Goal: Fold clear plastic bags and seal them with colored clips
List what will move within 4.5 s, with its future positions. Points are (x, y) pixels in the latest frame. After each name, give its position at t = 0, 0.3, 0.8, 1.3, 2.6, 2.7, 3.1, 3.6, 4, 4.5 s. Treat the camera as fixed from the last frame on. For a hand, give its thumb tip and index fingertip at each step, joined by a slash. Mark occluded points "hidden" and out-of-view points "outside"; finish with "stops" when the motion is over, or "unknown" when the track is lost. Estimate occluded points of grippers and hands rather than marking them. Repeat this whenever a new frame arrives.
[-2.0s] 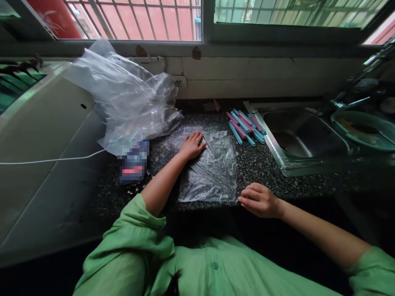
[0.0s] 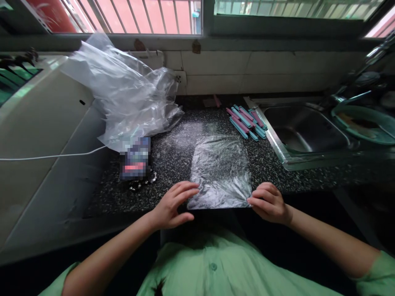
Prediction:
clear plastic bag: (220, 173) (224, 175) (227, 155) (226, 150) (225, 154) (222, 153) (217, 151) (209, 161) (218, 161) (223, 157)
left hand: (196, 215)/(203, 190) (224, 176)/(227, 174) (198, 189)/(208, 166) (206, 160)/(205, 164) (213, 170)/(213, 173) (212, 170)/(212, 173) (212, 176)/(213, 178) (219, 179)/(217, 179) (209, 174)/(211, 161) (203, 172)/(211, 166)
right hand: (252, 201)/(247, 202) (256, 201)/(253, 203) (256, 141)/(256, 145) (239, 131)/(239, 134) (247, 147)/(248, 149) (238, 158)/(240, 154) (217, 164)/(215, 164) (225, 179)/(221, 178) (239, 172)/(236, 172) (243, 166)/(238, 165)

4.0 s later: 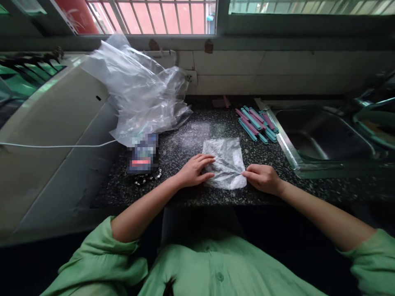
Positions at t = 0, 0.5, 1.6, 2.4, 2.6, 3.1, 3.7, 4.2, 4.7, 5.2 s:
clear plastic bag: (224, 163) (230, 159) (213, 156) (210, 150) (211, 150) (212, 150) (216, 148) (214, 156) (204, 168) (209, 161)
left hand: (214, 175)/(217, 162) (208, 172)/(216, 167) (199, 165)/(203, 166) (198, 152)/(192, 140) (194, 150)/(187, 135) (205, 163)/(206, 160) (206, 153)/(207, 157) (208, 143)/(212, 147) (203, 140)/(202, 148) (211, 151)/(210, 158)
right hand: (246, 175)/(242, 176) (250, 170)/(245, 168) (233, 165)/(229, 166) (227, 151)/(232, 157) (228, 152)/(233, 158) (228, 158)/(228, 158) (226, 151)/(225, 148) (223, 141)/(226, 145) (217, 149)/(220, 152) (222, 142)/(225, 146)

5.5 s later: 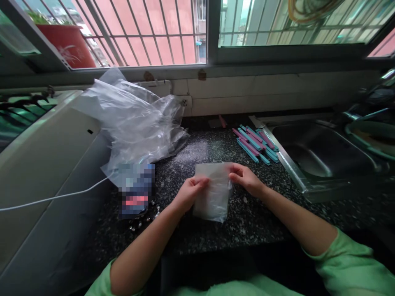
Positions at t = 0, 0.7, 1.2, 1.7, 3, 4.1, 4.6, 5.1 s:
clear plastic bag: (212, 192) (210, 190) (211, 192) (210, 192) (208, 199) stops
pink sealing clip: hidden (252, 149) (251, 148) (250, 146) (208, 178) stops
left hand: (210, 180)/(211, 185) (207, 176)/(208, 176) (208, 177)/(206, 181) (208, 177)/(206, 182) (200, 169)/(208, 179) (199, 168)/(206, 179) (198, 167)/(204, 182) (196, 167)/(204, 181)
right hand: (228, 175)/(224, 172) (220, 182)/(222, 183) (251, 152)/(251, 152) (249, 147)/(252, 151) (219, 182)/(220, 182) (220, 182)/(219, 178) (220, 183)/(220, 183) (220, 183)/(219, 183)

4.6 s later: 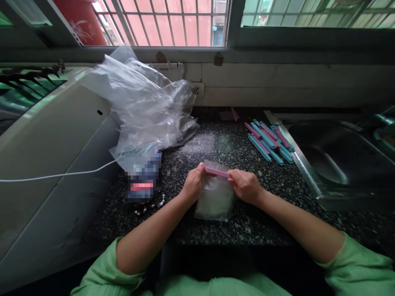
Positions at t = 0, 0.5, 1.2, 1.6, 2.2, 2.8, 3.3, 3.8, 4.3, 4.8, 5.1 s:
pink sealing clip: (217, 172) (217, 172) (216, 171) (218, 172) (220, 171) (221, 172) (223, 172) (235, 171) (240, 171) stops
left hand: (207, 159)/(212, 176) (206, 159)/(212, 175) (206, 159)/(212, 175) (206, 160)/(210, 174) (206, 159)/(209, 174) (206, 159)/(208, 175) (204, 158)/(208, 175) (201, 156)/(204, 172) (198, 156)/(200, 171) (197, 157)/(198, 169) (197, 156)/(199, 168)
right hand: (229, 178)/(228, 178) (229, 178)/(227, 178) (229, 177)/(226, 175) (230, 176)/(225, 173) (233, 176)/(226, 171) (236, 176)/(230, 171) (238, 177)/(232, 171) (241, 175)/(236, 170) stops

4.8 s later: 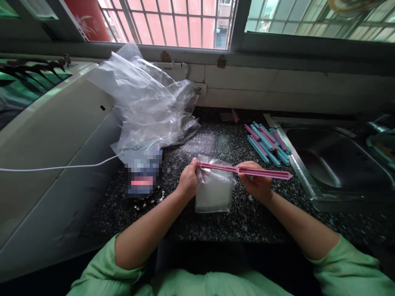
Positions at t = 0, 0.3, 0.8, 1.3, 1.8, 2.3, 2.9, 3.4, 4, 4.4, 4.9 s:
pink sealing clip: (240, 170) (240, 170) (240, 171) (236, 169) (235, 170) (250, 158) (242, 169) (241, 171) (239, 172) stops
left hand: (198, 155)/(198, 167) (198, 155)/(199, 166) (199, 155)/(199, 167) (197, 156)/(197, 167) (197, 154)/(200, 167) (212, 166)/(206, 170) (215, 169)/(212, 172) (213, 166)/(207, 172) (213, 165)/(208, 170) (208, 162)/(203, 167) (209, 164)/(206, 168)
right hand: (240, 173)/(238, 170) (240, 174)/(238, 170) (240, 173)/(238, 171) (235, 173)/(235, 172) (233, 173)/(232, 172) (246, 160)/(246, 156) (236, 171)/(237, 171) (237, 172)/(236, 172) (234, 173)/(234, 172) (239, 171)/(238, 169) (240, 174)/(239, 168)

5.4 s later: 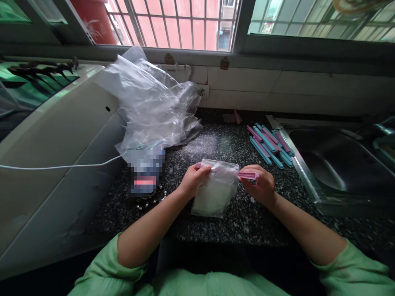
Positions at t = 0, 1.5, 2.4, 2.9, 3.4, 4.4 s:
pink sealing clip: (239, 174) (223, 171) (220, 170) (221, 171) (222, 174) (223, 173)
left hand: (212, 167)/(209, 171) (217, 170)/(213, 174) (217, 172)/(215, 171) (217, 167)/(212, 174) (220, 171)/(216, 174) (219, 172)/(216, 174)
right hand: (240, 178)/(242, 175) (233, 177)/(226, 171) (232, 177)/(225, 170) (232, 178)/(224, 172) (229, 178)/(230, 180) (230, 177)/(230, 179)

